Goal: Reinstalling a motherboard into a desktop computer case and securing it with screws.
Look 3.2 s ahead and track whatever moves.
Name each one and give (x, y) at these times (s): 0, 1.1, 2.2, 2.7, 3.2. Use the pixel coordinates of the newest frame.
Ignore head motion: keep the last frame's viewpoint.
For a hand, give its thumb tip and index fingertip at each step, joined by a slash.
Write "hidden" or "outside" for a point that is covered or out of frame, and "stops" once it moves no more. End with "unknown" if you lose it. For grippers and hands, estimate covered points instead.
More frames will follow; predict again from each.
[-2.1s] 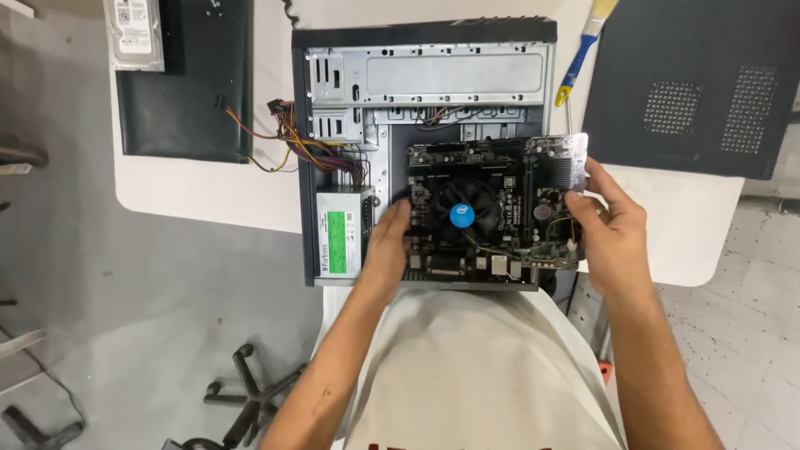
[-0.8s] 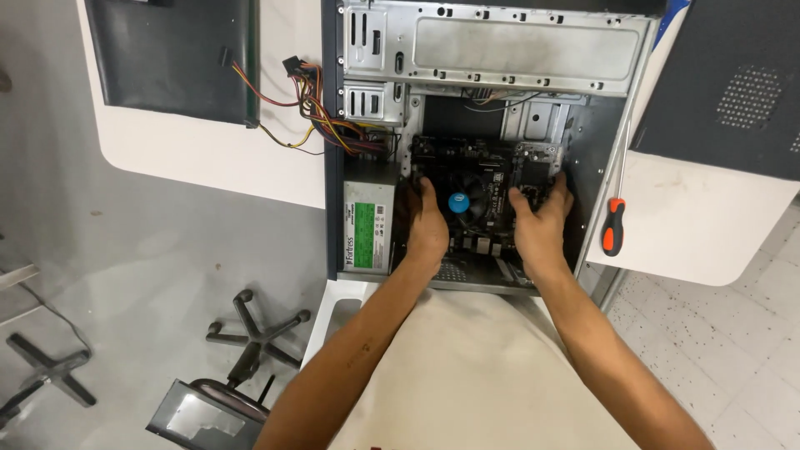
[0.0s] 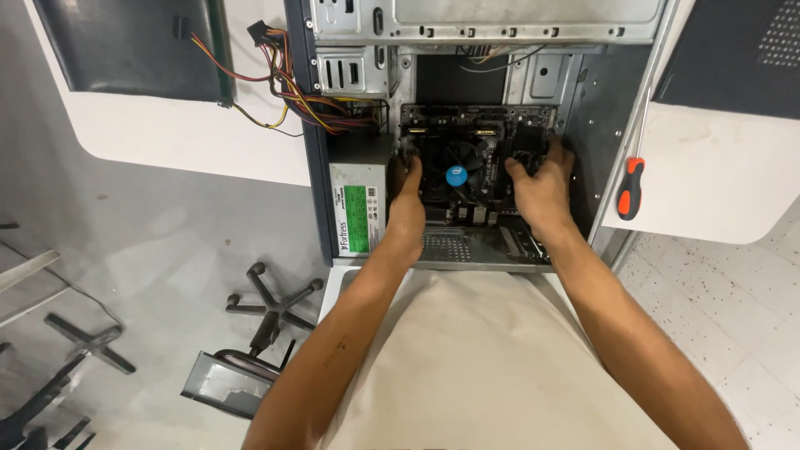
left hand: (419, 166)/(409, 178) (495, 112)/(464, 130) (486, 123)/(472, 105) (476, 116)/(467, 121) (479, 125)/(469, 116)
right hand: (511, 157)/(555, 138) (523, 165)/(560, 125) (520, 169)/(558, 122) (536, 157)/(537, 102) (524, 157)/(518, 108)

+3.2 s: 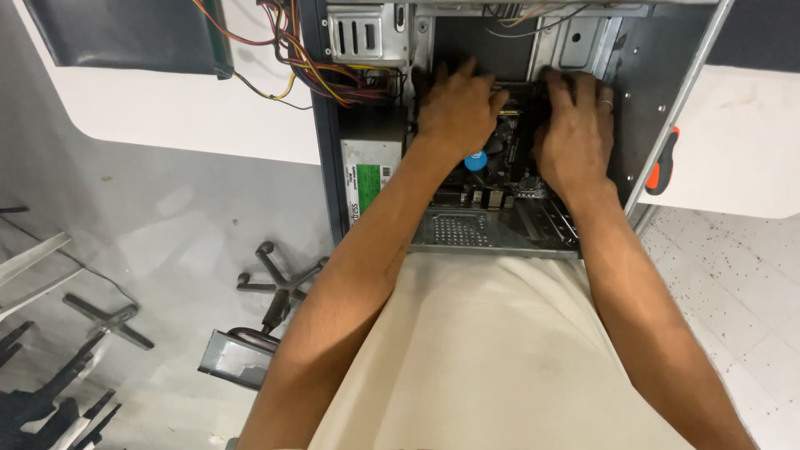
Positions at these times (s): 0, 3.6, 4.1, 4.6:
black motherboard with CPU fan: (502, 145) hidden hidden (475, 153)
left hand: (506, 92)/(493, 83) (452, 185)/(405, 164) (475, 193)/(426, 170) (474, 198)/(437, 212)

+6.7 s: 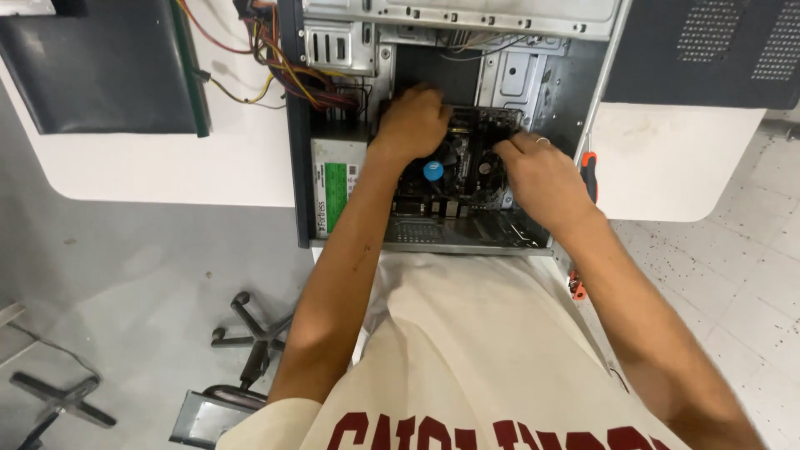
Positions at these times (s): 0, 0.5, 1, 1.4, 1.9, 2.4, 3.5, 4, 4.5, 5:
thin fan cable with white connector: hidden hidden (486, 214) (485, 214) (453, 200) (397, 178) (448, 261) (402, 219) (381, 196) (386, 211)
left hand: (450, 105)/(442, 111) (401, 194)/(413, 164) (488, 234)/(480, 180) (475, 220)/(471, 221) (450, 223)/(446, 222) (398, 200)/(398, 200) (440, 266)/(442, 263) (382, 238)/(380, 239) (401, 220)/(380, 217) (370, 244)/(376, 246)
right hand: (526, 164)/(505, 155) (495, 196)/(491, 191) (489, 225)/(490, 183) (493, 223)/(498, 206) (460, 195)/(467, 179) (407, 167)/(410, 144) (449, 190)/(400, 176) (424, 195)/(399, 172) (373, 172)/(369, 175) (371, 153)/(371, 144)

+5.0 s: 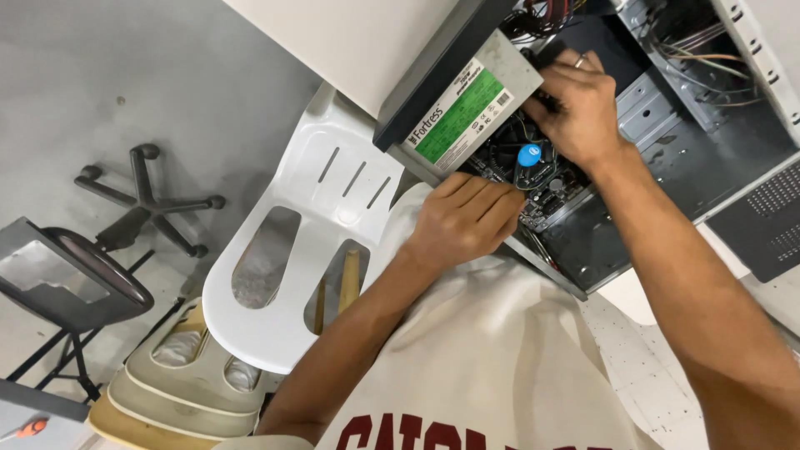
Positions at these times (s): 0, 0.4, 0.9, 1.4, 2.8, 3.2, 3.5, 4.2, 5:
left hand: (521, 197)/(517, 202) (525, 197)/(518, 200) (524, 198)/(518, 199) (517, 195)/(512, 200) (503, 199)/(502, 210) (508, 201)/(507, 210) (522, 206)/(516, 215) (525, 194)/(509, 198) (571, 235)/(509, 188)
right hand: (514, 94)/(528, 85) (516, 87)/(525, 87) (526, 94)/(535, 85) (512, 95)/(526, 93) (511, 81)/(533, 94) (526, 73)/(531, 86) (539, 94)/(541, 82) (571, 212)/(570, 199) (563, 193)/(578, 167)

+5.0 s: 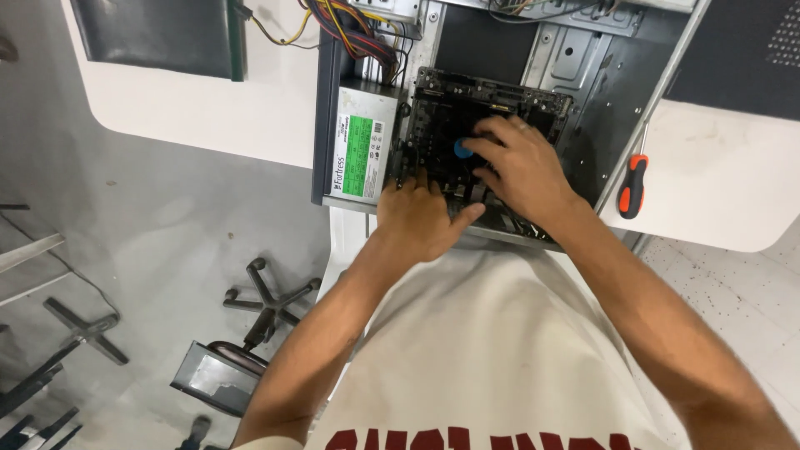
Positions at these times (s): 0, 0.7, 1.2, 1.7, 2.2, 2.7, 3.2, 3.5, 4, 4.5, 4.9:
left hand: (477, 204)/(428, 187) (475, 206)/(431, 182) (471, 219)/(447, 177) (442, 174)/(461, 149) (457, 203)/(435, 213) (462, 202)/(436, 193) (451, 216)/(444, 174) (416, 231)/(429, 187) (372, 170)/(366, 139) (464, 145)/(454, 123) (455, 154)/(447, 98)
right hand: (474, 169)/(469, 144) (474, 176)/(465, 147) (520, 185)/(512, 157) (482, 183)/(472, 166) (495, 190)/(482, 185) (488, 195)/(479, 198) (493, 198)/(476, 190) (513, 181)/(498, 162) (609, 179)/(643, 147) (497, 150)/(488, 131) (493, 143)/(484, 125)

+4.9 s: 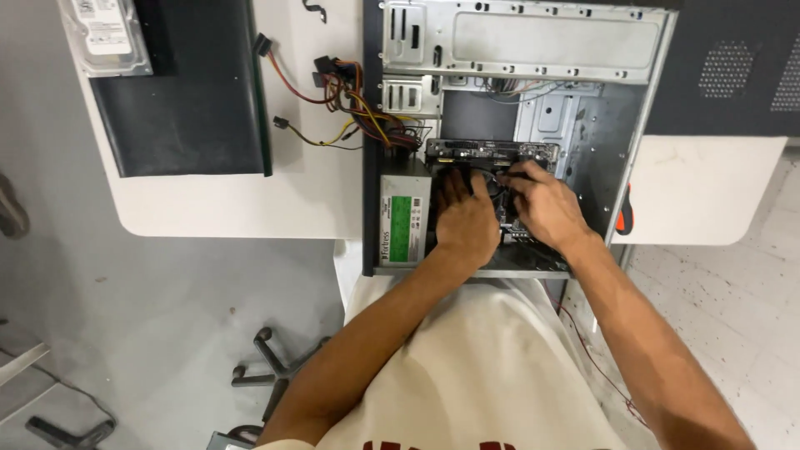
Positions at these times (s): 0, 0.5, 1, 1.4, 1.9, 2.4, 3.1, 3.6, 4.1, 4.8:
left hand: (488, 217)/(473, 172) (482, 212)/(460, 164) (483, 219)/(477, 162) (488, 223)/(470, 169) (489, 223)/(468, 169) (424, 219)/(425, 188) (320, 110)/(335, 111) (332, 92)/(334, 97) (354, 130)/(347, 121) (385, 117)/(356, 111)
right hand: (515, 201)/(503, 187) (520, 197)/(506, 192) (525, 194)/(508, 181) (505, 174)/(506, 179) (504, 175)/(507, 178) (618, 188)/(636, 168) (591, 188)/(633, 146) (556, 163)/(584, 135) (520, 117)/(547, 68) (525, 120)/(540, 90)

